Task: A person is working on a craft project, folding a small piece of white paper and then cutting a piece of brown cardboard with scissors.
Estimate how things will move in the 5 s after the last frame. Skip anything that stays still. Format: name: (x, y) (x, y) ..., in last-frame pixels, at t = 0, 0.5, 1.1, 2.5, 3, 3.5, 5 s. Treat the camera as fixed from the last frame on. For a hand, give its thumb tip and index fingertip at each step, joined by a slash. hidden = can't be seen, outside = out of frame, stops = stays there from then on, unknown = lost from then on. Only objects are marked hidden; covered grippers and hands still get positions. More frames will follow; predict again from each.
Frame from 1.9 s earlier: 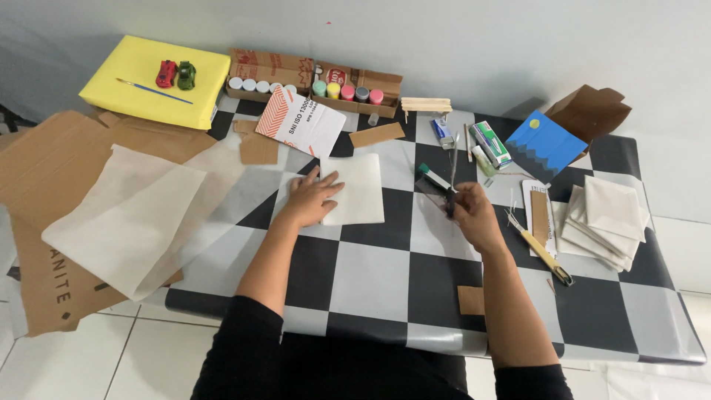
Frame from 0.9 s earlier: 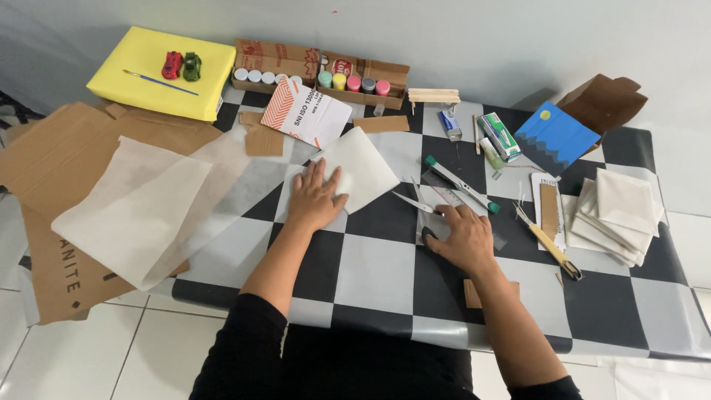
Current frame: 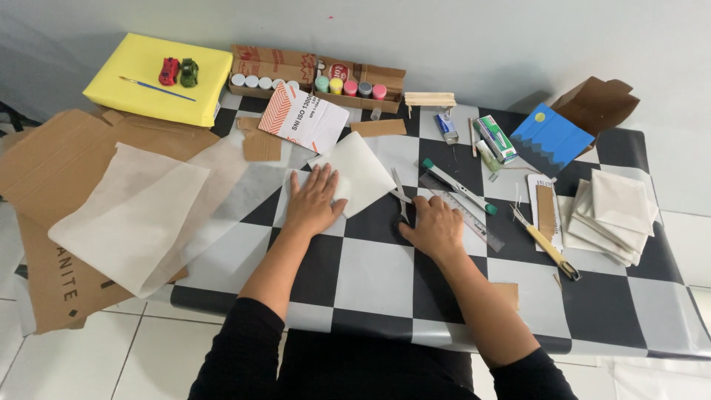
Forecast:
folded white paper: (355, 173) (357, 173) (371, 168) (389, 160) (349, 180) (327, 203) (329, 197)
black-handled scissors: (404, 204) (418, 201) (477, 227) stops
brown cardboard piece with white and orange printed side: (303, 119) (303, 119) (303, 119) (286, 102) (316, 101) (351, 153) (389, 175)
left hand: (345, 200)/(336, 175) (347, 198)/(332, 169) (354, 193)/(340, 174) (313, 138)/(307, 114) (277, 132)/(277, 114) (311, 164)/(313, 153) (355, 206)/(334, 181)
right hand: (401, 225)/(417, 203) (421, 224)/(425, 200) (370, 207)/(370, 193) (391, 192)/(404, 174) (349, 211)/(356, 196) (386, 181)/(393, 185) (417, 182)/(433, 172)

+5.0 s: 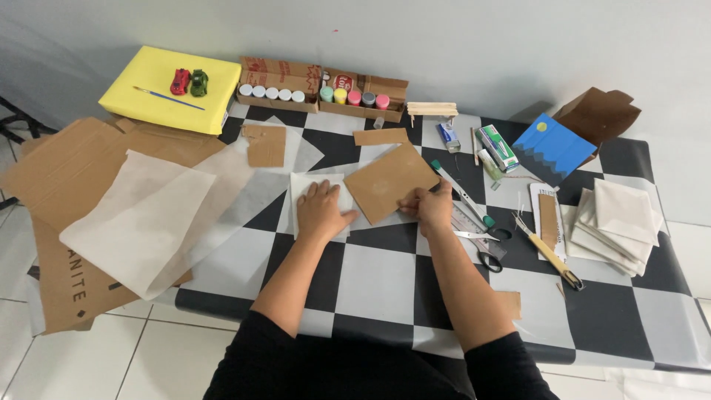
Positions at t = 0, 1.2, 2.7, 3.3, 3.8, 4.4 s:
black-handled scissors: (482, 240) (482, 236) (432, 196) (430, 189) (432, 190) (439, 194)
brown cardboard piece with white and orange printed side: (391, 182) (399, 162) (381, 147) (391, 148) (391, 148) (401, 154)
left hand: (357, 213)/(337, 188) (379, 178)/(377, 173) (358, 167)/(356, 161) (366, 169)/(365, 157) (366, 168)/(364, 156) (375, 174)/(376, 163)
right hand: (419, 190)/(435, 180) (489, 262)/(485, 241) (418, 213)/(418, 202) (413, 215)/(414, 202) (411, 215)/(416, 201) (415, 218)/(420, 204)

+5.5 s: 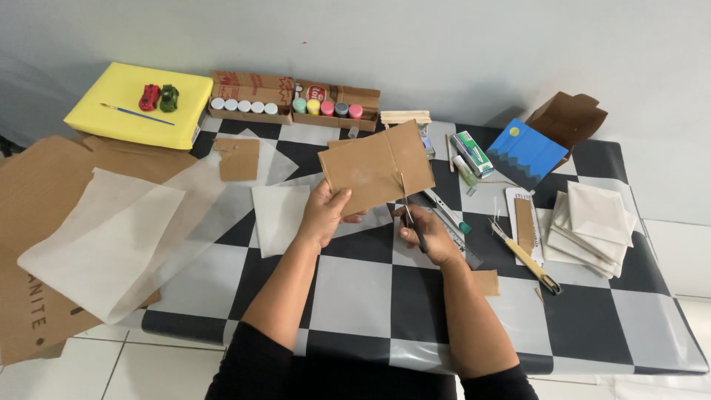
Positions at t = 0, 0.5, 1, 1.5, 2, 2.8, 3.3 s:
black-handled scissors: (409, 213) (412, 207) (412, 206) (416, 210) (418, 212) (402, 224) (405, 230)
brown cardboard piece with white and orange printed side: (377, 168) (383, 176) (383, 176) (387, 182) (390, 184) (367, 209) (372, 217)
left hand: (352, 188)/(351, 179) (358, 195)/(357, 189) (358, 196)/(357, 190) (361, 203)/(360, 197) (363, 205)/(362, 201) (358, 186)/(359, 188) (365, 190)/(343, 204)
right hand: (396, 231)/(394, 215) (396, 227)/(402, 215) (397, 227)/(404, 216) (394, 228)/(403, 218) (396, 230)/(408, 227) (386, 249)/(393, 235) (393, 251)/(394, 242)

